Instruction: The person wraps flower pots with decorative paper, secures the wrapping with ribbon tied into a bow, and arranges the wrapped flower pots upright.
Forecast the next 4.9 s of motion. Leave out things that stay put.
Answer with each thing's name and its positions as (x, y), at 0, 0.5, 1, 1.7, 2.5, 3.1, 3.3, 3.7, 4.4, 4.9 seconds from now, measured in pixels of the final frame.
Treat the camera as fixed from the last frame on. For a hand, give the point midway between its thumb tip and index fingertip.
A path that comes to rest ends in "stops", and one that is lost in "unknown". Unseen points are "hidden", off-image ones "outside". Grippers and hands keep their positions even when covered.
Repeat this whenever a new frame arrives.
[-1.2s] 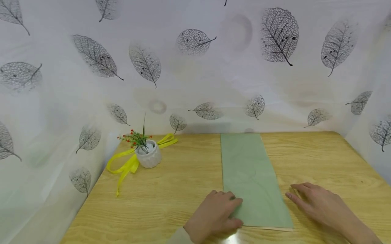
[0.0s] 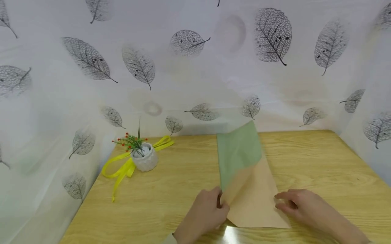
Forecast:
green and tan wrapping paper: (246, 176) (241, 177) (232, 177) (229, 176) (228, 179) stops
left hand: (225, 207) (213, 217) (195, 180) (186, 195) (182, 206) stops
right hand: (275, 205) (279, 210) (281, 212) (289, 209) stops

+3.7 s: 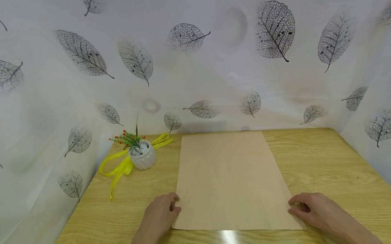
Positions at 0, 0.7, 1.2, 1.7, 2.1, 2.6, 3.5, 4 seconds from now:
left hand: (180, 206) (180, 206) (180, 205) (168, 191) (147, 168) (132, 157) (130, 159) (129, 157)

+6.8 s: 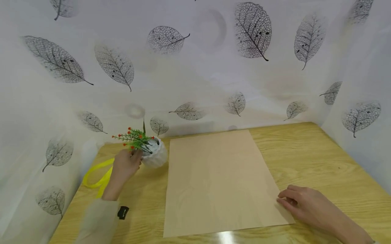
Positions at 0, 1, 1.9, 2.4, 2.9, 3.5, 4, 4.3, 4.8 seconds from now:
white flower pot with plant: (153, 150) (182, 150) (200, 150) (205, 149) (209, 149) stops
left hand: (140, 156) (172, 153) (188, 151) (194, 148) (199, 149) (199, 149) (199, 154) (195, 164) (193, 173)
right hand: (279, 202) (280, 203) (280, 205) (280, 204) (279, 204) (277, 204) (273, 196) (259, 179) (232, 151)

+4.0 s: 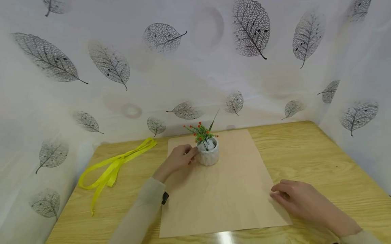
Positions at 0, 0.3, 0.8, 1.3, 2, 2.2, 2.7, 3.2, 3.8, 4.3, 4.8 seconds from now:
white flower pot with plant: (208, 150) (208, 150) (208, 150) (207, 150) (207, 150) (207, 150) (207, 147) (207, 145) (207, 143) (205, 140) (209, 142)
left hand: (196, 154) (193, 164) (191, 173) (191, 174) (190, 176) (190, 176) (192, 166) (203, 153) (206, 153) (205, 151) (208, 155)
right hand: (272, 196) (258, 179) (230, 150) (213, 143) (209, 146) (209, 144) (208, 141) (208, 140) (209, 139) (207, 137) (212, 140)

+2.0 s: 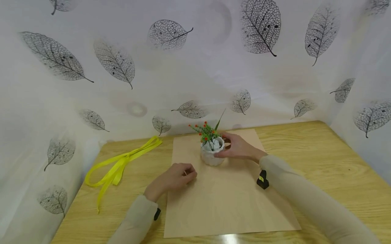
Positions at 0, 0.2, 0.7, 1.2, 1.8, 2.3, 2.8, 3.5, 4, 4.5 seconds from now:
white flower pot with plant: (213, 150) (213, 150) (213, 147) (212, 145) (212, 143) (211, 140) (215, 142) (216, 148) stops
left hand: (195, 176) (195, 177) (197, 166) (208, 153) (212, 153) (211, 151) (214, 155) (212, 158) (211, 159) (210, 161)
right hand: (215, 145) (214, 144) (214, 141) (214, 140) (214, 138) (213, 136) (217, 140) (220, 145) stops

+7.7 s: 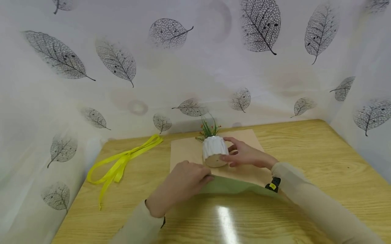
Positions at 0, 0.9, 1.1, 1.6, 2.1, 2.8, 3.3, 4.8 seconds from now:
green and tan wrapping paper: (222, 178) (223, 173) (223, 173) (223, 168) (223, 156) (221, 151) (221, 149) (217, 150)
white flower pot with plant: (215, 148) (215, 145) (215, 145) (214, 144) (211, 127) stops
left hand: (209, 182) (210, 163) (210, 161) (206, 156) (202, 142) (199, 138) (172, 143) (172, 146)

